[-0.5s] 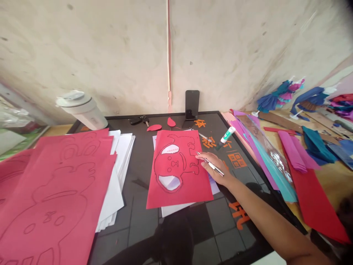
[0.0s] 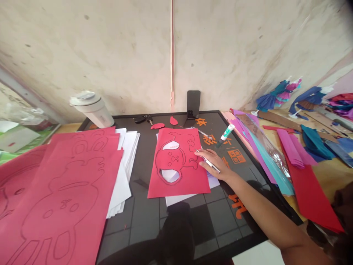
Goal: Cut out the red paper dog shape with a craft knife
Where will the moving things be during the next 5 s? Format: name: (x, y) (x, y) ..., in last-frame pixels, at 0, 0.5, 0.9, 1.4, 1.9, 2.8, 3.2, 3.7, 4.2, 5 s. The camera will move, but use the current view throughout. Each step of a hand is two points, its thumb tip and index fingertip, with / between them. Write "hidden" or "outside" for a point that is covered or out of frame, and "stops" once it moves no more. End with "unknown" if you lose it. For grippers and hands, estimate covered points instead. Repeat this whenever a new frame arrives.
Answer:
silver craft knife: (208, 163) (209, 162) (210, 177) (212, 185) (206, 186) (211, 180) (208, 200) (211, 180) (208, 175) (213, 157)
right hand: (200, 163)/(195, 155) (200, 168)/(196, 156) (199, 190)/(194, 170) (199, 193)/(199, 190) (196, 193)/(193, 181) (208, 170)/(204, 173) (206, 191)/(203, 194) (204, 179)/(201, 174) (201, 173)/(199, 166) (204, 155)/(197, 153)

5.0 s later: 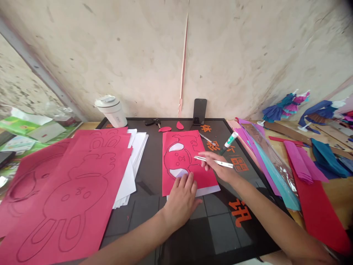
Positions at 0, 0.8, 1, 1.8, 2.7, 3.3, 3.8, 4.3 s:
silver craft knife: (214, 162) (203, 176) (211, 181) (196, 158) (195, 159) (197, 165) stops
left hand: (199, 202)/(198, 182) (172, 195)/(172, 183) (169, 184)/(169, 173) (183, 196)/(183, 183) (182, 196)/(183, 183) (184, 196)/(185, 180) stops
right hand: (206, 159)/(198, 157) (195, 173)/(193, 167) (201, 174)/(197, 169) (183, 165)/(183, 164) (183, 164)/(183, 164) (186, 167)/(185, 169) stops

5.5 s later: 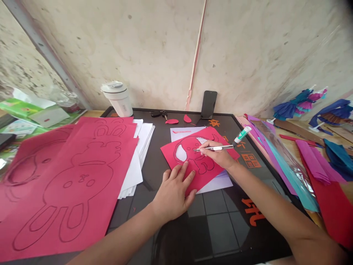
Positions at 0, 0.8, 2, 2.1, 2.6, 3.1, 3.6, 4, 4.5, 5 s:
silver craft knife: (214, 149) (210, 158) (211, 162) (210, 162) (211, 162) (212, 160) (212, 163) (212, 164) (213, 172) (213, 172)
right hand: (200, 151)/(199, 153) (200, 158)/(194, 157) (199, 162)/(193, 160) (200, 162)/(193, 160) (200, 162)/(194, 160) (201, 161)/(195, 159) (201, 162)/(194, 161) (202, 162)/(195, 162) (202, 166)/(195, 165) (202, 166)/(195, 165)

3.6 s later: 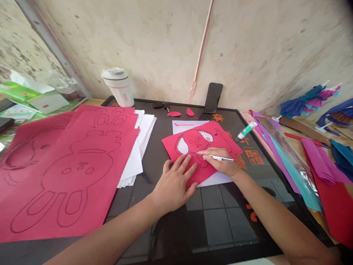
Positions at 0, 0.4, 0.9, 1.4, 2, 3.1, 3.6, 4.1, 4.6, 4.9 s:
silver craft knife: (215, 158) (215, 158) (216, 167) (216, 166) (215, 169) (217, 172) (219, 172) (215, 166) stops
right hand: (204, 156)/(197, 155) (205, 156)/(198, 155) (205, 160)/(197, 158) (205, 160)/(198, 159) (205, 162)/(198, 160) (206, 164)/(199, 164) (208, 165)/(202, 165) (205, 159)/(198, 158) stops

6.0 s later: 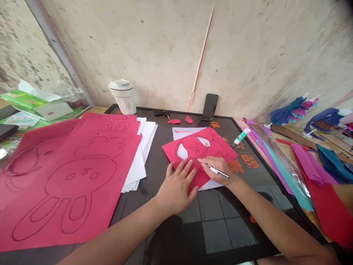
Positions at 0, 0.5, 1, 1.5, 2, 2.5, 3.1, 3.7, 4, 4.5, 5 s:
silver craft knife: (213, 169) (213, 171) (215, 172) (218, 153) (214, 159) (213, 160) (215, 160) (216, 156) (217, 155) (222, 161) (219, 166)
left hand: (198, 186)/(197, 170) (198, 186)/(197, 170) (198, 186)/(197, 170) (197, 187)/(197, 173) (196, 186)/(197, 173) (197, 187)/(197, 173) (197, 186)/(197, 173) (195, 184)/(198, 175) (191, 180)/(196, 181) (197, 189)/(199, 182) (195, 192)/(201, 185)
right hand: (204, 163)/(196, 163) (205, 165)/(196, 164) (207, 166)/(199, 166) (205, 155)/(202, 154) (203, 159)/(199, 159) (202, 161)/(198, 160) (204, 160)/(200, 161) (205, 152)/(200, 149) (207, 152)/(200, 151) (211, 159)/(205, 154) (209, 162)/(203, 156)

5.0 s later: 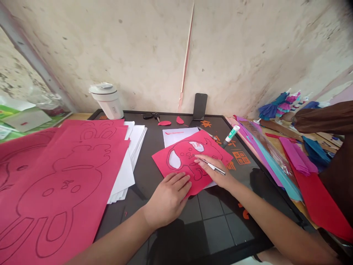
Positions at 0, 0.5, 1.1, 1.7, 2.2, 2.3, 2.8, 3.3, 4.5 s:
silver craft knife: (210, 166) (203, 155) (208, 155) (205, 156) (204, 155) (204, 156) (204, 155) (206, 157) (210, 170)
left hand: (187, 194)/(194, 186) (184, 190)/(193, 183) (178, 191)/(187, 183) (178, 189)/(188, 181) (175, 184)/(184, 181) (175, 184)/(184, 181) (175, 186)/(187, 179) (177, 188)/(191, 179) (177, 190)/(190, 180)
right hand: (200, 162)/(194, 157) (193, 156)/(188, 153) (199, 157)/(199, 160) (195, 157)/(193, 157) (194, 159)/(192, 158) (194, 159)/(192, 158) (194, 158)/(192, 158) (196, 158)/(195, 161) (198, 166)/(193, 166)

